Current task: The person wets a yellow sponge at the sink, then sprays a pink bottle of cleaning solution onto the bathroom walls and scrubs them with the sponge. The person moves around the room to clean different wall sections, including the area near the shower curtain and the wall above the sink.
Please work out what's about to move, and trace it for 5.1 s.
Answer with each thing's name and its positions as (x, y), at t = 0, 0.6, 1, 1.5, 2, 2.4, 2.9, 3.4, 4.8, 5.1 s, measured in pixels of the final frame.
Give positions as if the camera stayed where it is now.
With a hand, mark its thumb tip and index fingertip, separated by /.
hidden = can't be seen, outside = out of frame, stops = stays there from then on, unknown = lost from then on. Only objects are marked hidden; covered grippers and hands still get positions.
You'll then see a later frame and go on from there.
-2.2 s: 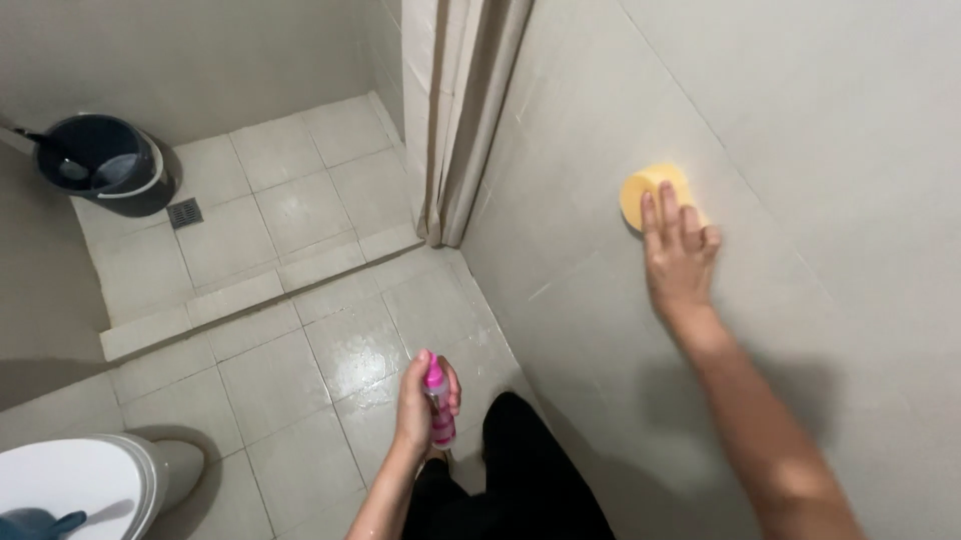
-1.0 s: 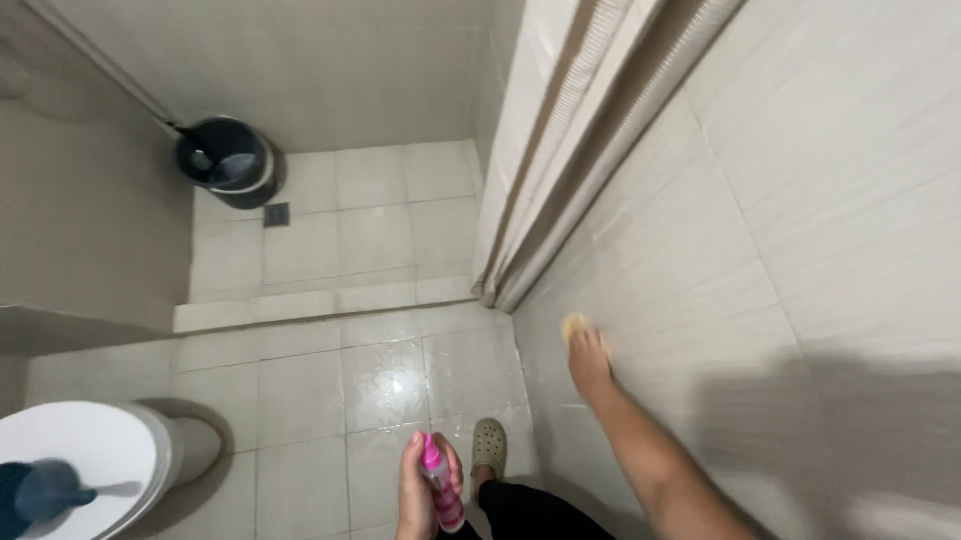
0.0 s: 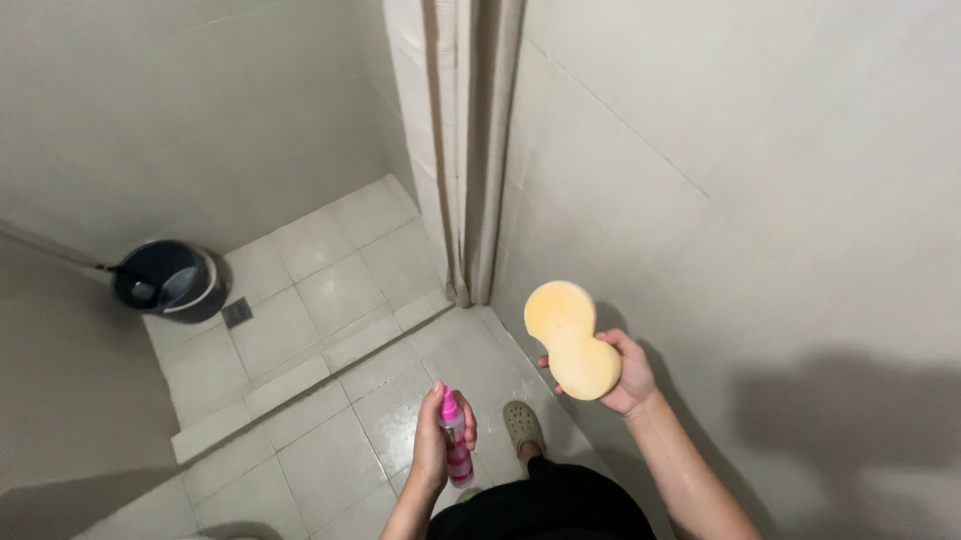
yellow sponge: (571, 339) (646, 494) outside outside outside (843, 434) outside (735, 475) outside outside
pink spray bottle: (455, 438) (540, 494) outside outside outside outside outside outside outside outside
left hand: (442, 382)/(472, 426) (557, 507)/(547, 485) outside outside outside outside outside outside outside outside
right hand: (597, 337)/(555, 328) (679, 499)/(642, 470) outside outside outside (856, 484)/(868, 467) outside (742, 497)/(739, 471) outside outside

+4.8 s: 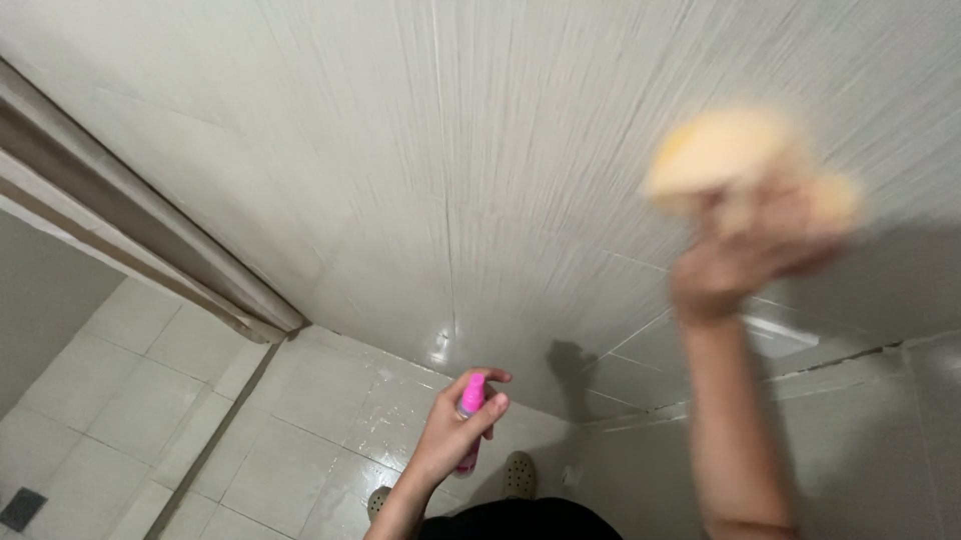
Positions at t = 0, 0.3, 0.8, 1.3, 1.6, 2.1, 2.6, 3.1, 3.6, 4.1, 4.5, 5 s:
yellow sponge: (743, 168) (561, 316) (722, 164) (516, 320) (632, 116) (456, 308) (377, 216) (367, 45) (361, 268) (341, 238) (354, 170) (194, 66)
pink spray bottle: (470, 422) (458, 426) (461, 456) (415, 468) (416, 455) (391, 463) (303, 435) (202, 469) (200, 399) (277, 312) (287, 287) (244, 301)
left hand: (508, 397)/(510, 380) (491, 396)/(494, 384) (490, 419)/(490, 408) (447, 451)/(406, 417) (432, 440)/(427, 424) (407, 449)/(395, 433) (317, 412)/(302, 395) (217, 449)/(209, 436) (146, 405)/(231, 384) (254, 271)/(291, 303) (263, 241)/(300, 275) (214, 263)/(259, 289)
right hand: (715, 192)/(764, 189) (572, 341)/(538, 325) (723, 178)/(734, 167) (536, 341)/(499, 325) (639, 160)/(646, 123) (475, 320)/(444, 311) (399, 235)/(388, 222) (405, 90)/(356, 44) (380, 286)/(356, 273) (360, 254)/(332, 242) (381, 184)/(352, 176) (215, 98)/(190, 75)

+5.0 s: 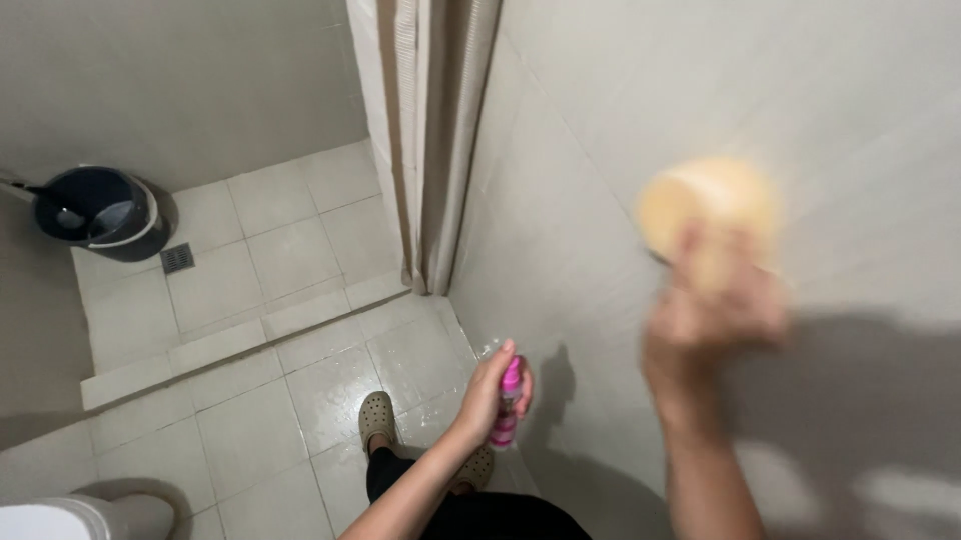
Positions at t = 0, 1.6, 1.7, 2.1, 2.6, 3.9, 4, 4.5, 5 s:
yellow sponge: (712, 225) hidden hidden (509, 357) (479, 425) outside outside outside outside
pink spray bottle: (508, 401) (375, 335) (390, 324) (402, 363) (377, 445) outside outside hidden hidden
left hand: (510, 342)/(525, 394) (390, 322)/(375, 313) (409, 313)/(393, 303) (416, 339)/(408, 324) (385, 421)/(386, 403) outside outside unknown

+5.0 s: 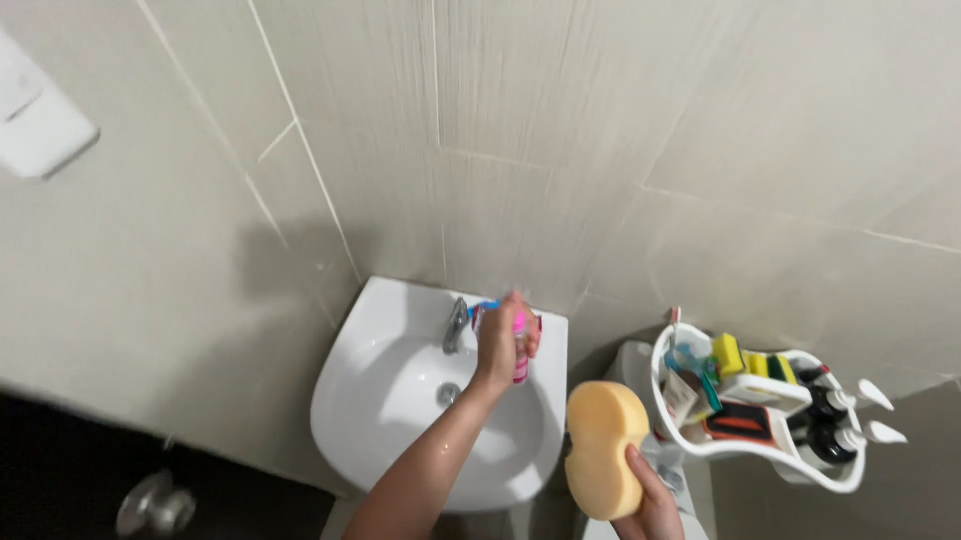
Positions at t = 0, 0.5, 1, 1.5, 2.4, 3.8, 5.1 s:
yellow sponge: (605, 449) (754, 187) (537, 169) (529, 87) (384, 60) (720, 290) (737, 229)
pink spray bottle: (520, 345) (498, 335) (478, 381) (472, 414) (394, 434) (619, 299) (603, 306)
left hand: (518, 294)/(535, 338) (495, 287)/(511, 338) (459, 347)/(491, 373) (446, 381)/(485, 405) (369, 418)/(414, 432) (620, 246)/(634, 295) (601, 258)/(619, 306)
right hand: (632, 446)/(602, 428) (717, 232)/(759, 190) (547, 200)/(529, 179) (542, 135)/(526, 104) (426, 74)/(383, 75) (725, 312)/(721, 297) (753, 251)/(751, 233)

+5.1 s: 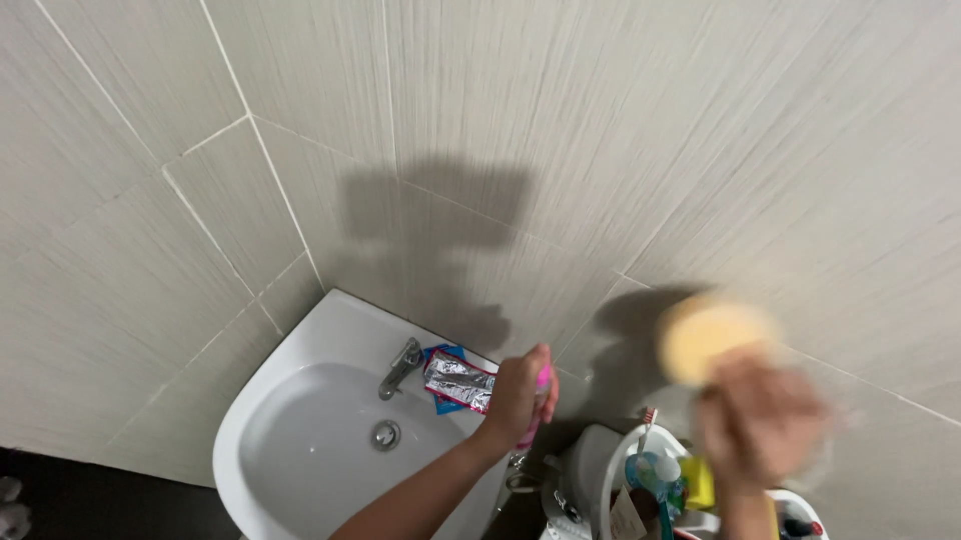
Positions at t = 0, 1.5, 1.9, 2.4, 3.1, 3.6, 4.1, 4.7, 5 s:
yellow sponge: (721, 345) (590, 346) (588, 367) (542, 378) (815, 197) (565, 290) (657, 194) (660, 169) (557, 34)
pink spray bottle: (536, 402) (512, 405) (506, 418) (512, 426) (509, 431) (463, 408) (448, 306) (455, 378) (446, 403)
left hand: (547, 343)/(556, 406) (537, 411)/(525, 398) (529, 421)/(522, 388) (539, 428)/(535, 395) (537, 453)/(537, 403) (477, 407)/(472, 432) (452, 240)/(466, 310) (462, 305)/(479, 370) (453, 359)/(462, 405)
right hand: (735, 375)/(734, 357) (597, 362)/(583, 351) (603, 380)/(601, 350) (577, 385)/(591, 337) (765, 241)/(821, 225) (584, 326)/(573, 292) (656, 234)/(668, 190) (665, 211)/(677, 152) (545, 60)/(549, 35)

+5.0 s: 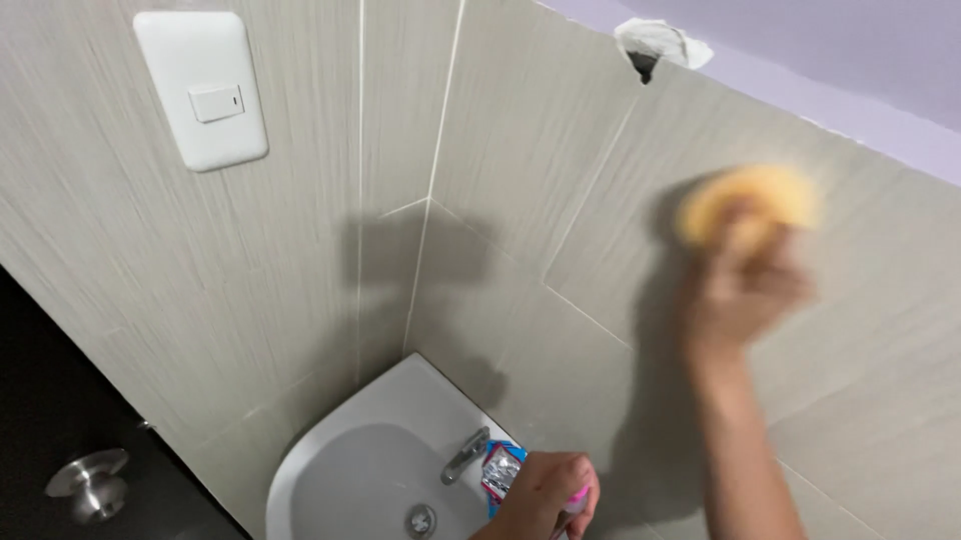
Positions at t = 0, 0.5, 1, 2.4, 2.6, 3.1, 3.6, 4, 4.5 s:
yellow sponge: (748, 214) (493, 318) (464, 245) (389, 499) (321, 484) (167, 294) (276, 295) (223, 385) (367, 486)
pink spray bottle: (572, 507) (421, 484) (442, 453) (280, 532) outside outside outside (160, 535) (289, 405)
left hand: (590, 465)/(584, 514) (450, 484)/(443, 470) (463, 458)/(460, 433) (292, 459)/(302, 501) (221, 502)/(181, 467) outside (81, 516)/(78, 486) (160, 506)/(154, 479) (253, 351)/(295, 387)
right hand: (732, 231)/(739, 213) (502, 334)/(478, 307) (467, 268)/(441, 238) (387, 518)/(399, 464) (321, 481)/(359, 431) (156, 326)/(194, 289) (247, 311)/(294, 289) (248, 391)/(198, 401) (396, 502)/(352, 485)

